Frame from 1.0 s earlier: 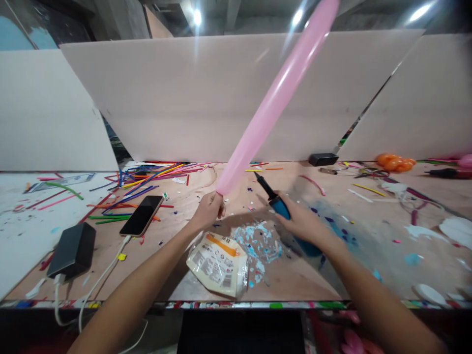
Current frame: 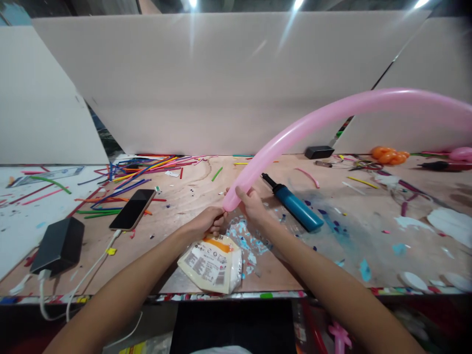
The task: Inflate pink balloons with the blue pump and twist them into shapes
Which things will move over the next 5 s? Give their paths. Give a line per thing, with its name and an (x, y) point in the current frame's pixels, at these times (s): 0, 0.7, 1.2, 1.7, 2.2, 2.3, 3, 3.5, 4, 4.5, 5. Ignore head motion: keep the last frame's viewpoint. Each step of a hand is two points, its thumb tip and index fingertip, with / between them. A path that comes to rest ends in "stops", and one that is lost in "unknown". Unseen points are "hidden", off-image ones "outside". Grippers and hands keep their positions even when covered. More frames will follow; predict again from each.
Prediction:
long pink balloon: (336, 108) (332, 94) (320, 96) (317, 158) (322, 155) (322, 155) (312, 122) (283, 138) (186, 118) (186, 160) (156, 177)
left hand: (226, 212)/(224, 218) (228, 214)/(223, 220) (227, 216)/(223, 220) (229, 227)/(220, 228) (228, 224)/(217, 226) (228, 224)/(217, 226) (227, 219)/(219, 223) (232, 218)/(226, 229) (228, 226)/(238, 205) (221, 197)/(222, 207) (223, 208)/(224, 213)
right hand: (236, 186)/(233, 186) (234, 188)/(231, 187) (231, 189)/(230, 189) (273, 166)/(272, 173) (270, 168)/(272, 174) (270, 168)/(271, 174) (233, 195)/(225, 198) (228, 195)/(228, 212) unknown

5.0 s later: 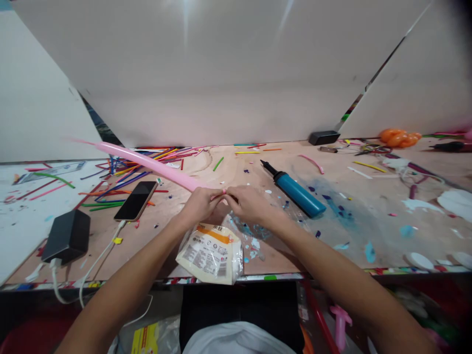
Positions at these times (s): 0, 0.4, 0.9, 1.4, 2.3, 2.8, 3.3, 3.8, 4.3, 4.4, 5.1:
long pink balloon: (155, 166) (119, 178) (148, 176) (160, 171) (172, 167) (194, 158) (190, 159) (191, 153) (187, 159) (186, 162) (230, 156)
left hand: (225, 195)/(226, 200) (224, 198)/(226, 201) (227, 193)/(234, 189) (228, 197)/(235, 193) (230, 206)/(235, 186) (224, 199)/(226, 193) (222, 192)/(223, 195) (222, 189)/(225, 186) (223, 188)/(226, 179) (224, 189)/(227, 180) (227, 196)/(222, 198)
right hand: (228, 195)/(231, 203) (223, 192)/(229, 201) (226, 189)/(224, 184) (225, 191)/(224, 194) (234, 189)/(232, 192) (230, 192)/(235, 200) (226, 191)/(230, 196) (224, 186)/(225, 189) (226, 186)/(225, 193) (226, 185)/(229, 194) (225, 194)/(240, 202)

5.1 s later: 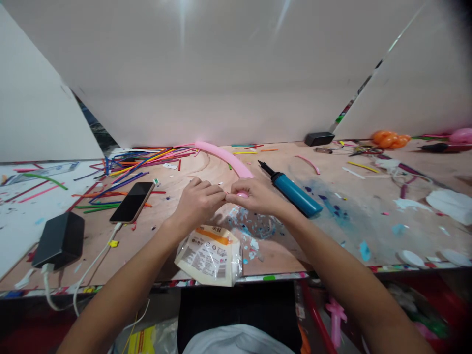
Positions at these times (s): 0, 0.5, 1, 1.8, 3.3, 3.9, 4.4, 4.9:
long pink balloon: (229, 157) (238, 154) (244, 155) (240, 155) (234, 155) (232, 156) (235, 153) (244, 142)
left hand: (227, 197)/(221, 200) (221, 191)/(223, 191) (227, 203)/(228, 184) (228, 196)/(232, 193) (239, 193)/(241, 190) (240, 200)/(234, 204) (211, 176)/(212, 178) (221, 191)/(221, 192)
right hand: (224, 196)/(239, 203) (225, 188)/(224, 191) (226, 186)/(227, 184) (236, 190)/(243, 195) (241, 191)/(240, 196) (237, 199)/(241, 205) (232, 186)/(233, 191) (235, 188)/(234, 190)

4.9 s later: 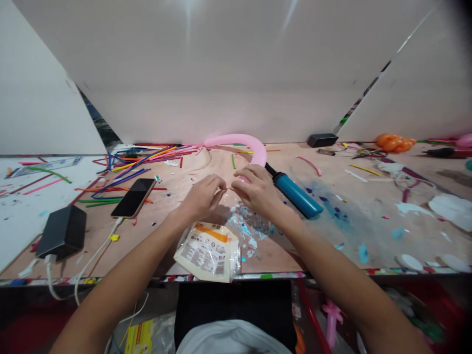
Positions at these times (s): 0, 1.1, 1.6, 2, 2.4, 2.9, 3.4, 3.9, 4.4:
long pink balloon: (247, 141) (151, 144) (165, 148) (189, 158) (175, 191) (177, 186) (176, 195) stops
left hand: (222, 189)/(222, 190) (208, 179)/(212, 174) (210, 178)/(209, 174) (229, 200)/(223, 196) (233, 210)/(223, 197) (229, 207)/(224, 204) (229, 206)/(218, 197) (231, 208)/(218, 200) (230, 206)/(223, 194)
right hand: (236, 187)/(235, 188) (298, 149)/(291, 156) (238, 200)/(239, 190) (239, 201)/(239, 196) (234, 208)/(234, 201) (236, 207)/(235, 201) (239, 207)/(238, 199) stops

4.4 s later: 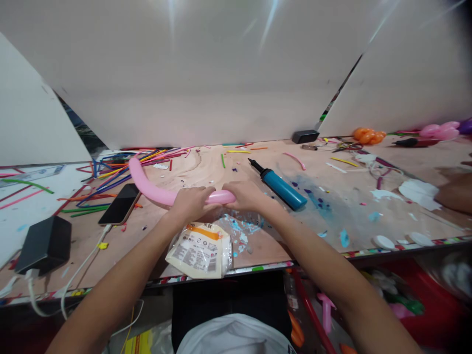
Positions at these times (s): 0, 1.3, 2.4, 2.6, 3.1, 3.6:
long pink balloon: (168, 198) (185, 193) (179, 192) (177, 192) (175, 189) (167, 189)
left hand: (219, 205)/(212, 194) (208, 195)/(207, 189) (212, 196)/(207, 182) (208, 195)/(210, 182) (205, 192)/(212, 181) (206, 190)/(213, 181)
right hand: (225, 203)/(228, 196) (216, 198)/(216, 177) (229, 189)/(225, 177) (221, 196)/(222, 180) (228, 189)/(226, 176) (226, 170)/(223, 176)

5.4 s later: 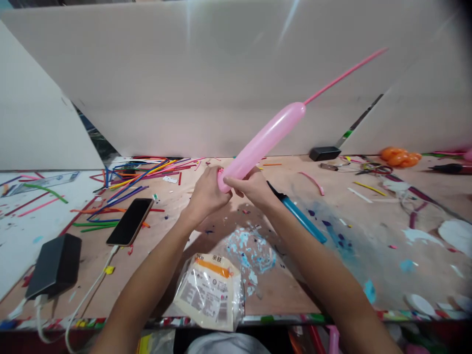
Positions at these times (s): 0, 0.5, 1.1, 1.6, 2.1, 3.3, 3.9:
long pink balloon: (254, 150) (228, 169) (231, 170) (226, 171) (233, 154) (213, 183) (212, 195)
right hand: (223, 180)/(230, 180) (218, 189)/(222, 182) (234, 183)/(217, 167) (221, 177)/(222, 162) (225, 163)/(229, 159) (215, 183)/(207, 181) (216, 187)/(213, 189)

